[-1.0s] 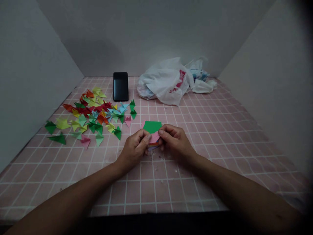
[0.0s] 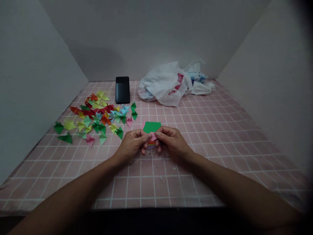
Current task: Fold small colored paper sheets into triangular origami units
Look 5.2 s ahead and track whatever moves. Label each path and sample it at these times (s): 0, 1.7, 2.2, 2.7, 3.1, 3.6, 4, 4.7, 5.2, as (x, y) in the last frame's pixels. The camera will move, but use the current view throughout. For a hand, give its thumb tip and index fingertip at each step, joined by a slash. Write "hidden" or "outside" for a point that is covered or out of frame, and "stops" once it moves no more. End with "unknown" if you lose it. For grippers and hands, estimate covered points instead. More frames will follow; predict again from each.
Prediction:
folded pink origami paper: (153, 136) (135, 122) (134, 123) (134, 121) (142, 128) stops
left hand: (155, 134)/(146, 141) (138, 120)/(136, 127) (138, 120)/(135, 128) (137, 120)/(133, 127) (146, 126)/(142, 131) (148, 130)/(143, 129) (147, 130)/(141, 128) (148, 130)/(142, 126) (148, 129)/(141, 125)
right hand: (154, 133)/(157, 139) (197, 190)/(181, 158) unknown

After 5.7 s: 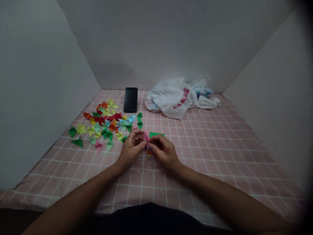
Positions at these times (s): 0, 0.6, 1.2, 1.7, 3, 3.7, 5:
folded pink origami paper: (147, 139) (150, 140) (147, 140) (148, 141) (148, 142) (146, 147) (149, 142)
left hand: (150, 141)/(144, 134) (148, 140)/(146, 135) (149, 141)/(146, 140) (150, 142)/(148, 141) (148, 140)/(147, 142) (147, 138)/(144, 145) (152, 142)/(150, 140)
right hand: (148, 144)/(149, 144) (151, 140)/(153, 142) (152, 142)/(149, 144) (150, 144)/(150, 144) (148, 143)/(149, 146) (147, 145)/(150, 152) (151, 146)/(154, 152)

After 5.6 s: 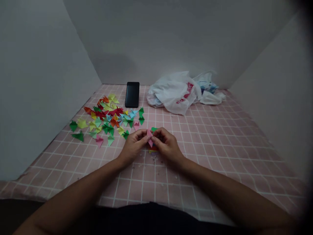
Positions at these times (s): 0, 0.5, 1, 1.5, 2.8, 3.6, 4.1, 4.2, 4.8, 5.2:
folded pink origami paper: (150, 137) (151, 138) (152, 145) (151, 137) (150, 136) (156, 141) stops
left hand: (153, 135)/(152, 135) (153, 136)/(150, 139) (155, 143)/(150, 146) (154, 136)/(151, 139) (154, 140)/(152, 138) (156, 142)/(156, 141) (159, 143)/(155, 144) (159, 143)/(155, 144) (155, 141)/(152, 143) (156, 142)/(154, 143)
right hand: (151, 137)/(154, 139) (151, 136)/(155, 139) (151, 138)/(155, 141) (151, 135)/(154, 138) (150, 141)/(153, 136) (157, 140)/(158, 143) (157, 140)/(159, 141) (158, 140)/(159, 141) (160, 140)/(161, 147) (161, 139)/(160, 140)

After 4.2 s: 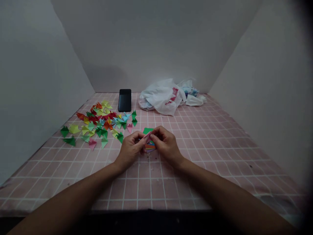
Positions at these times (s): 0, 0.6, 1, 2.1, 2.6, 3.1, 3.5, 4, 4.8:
left hand: (151, 137)/(148, 140) (147, 136)/(145, 139) (148, 137)/(147, 139) (150, 137)/(146, 141) (148, 138)/(146, 141) (145, 140)/(146, 142) (145, 138)/(146, 142) (148, 135)/(148, 141) (148, 135)/(150, 137)

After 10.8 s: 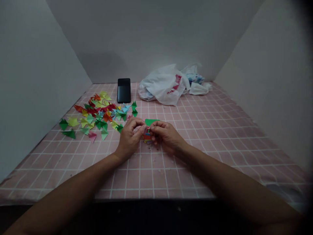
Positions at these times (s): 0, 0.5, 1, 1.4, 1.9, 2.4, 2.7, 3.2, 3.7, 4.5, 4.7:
folded pink origami paper: (147, 129) (146, 130) (146, 129) (147, 134) (147, 134) (148, 132) (147, 132) (147, 130) (149, 129) (151, 125) (151, 124)
right hand: (149, 128)/(152, 130) (149, 128)/(152, 130) (150, 129)/(153, 131) (151, 128)/(153, 131) (149, 130)/(150, 129) (150, 129)/(149, 132) (148, 130)/(149, 132) (149, 130)/(151, 133) (148, 130)/(151, 133) (151, 124)/(155, 128) (153, 124)/(158, 127)

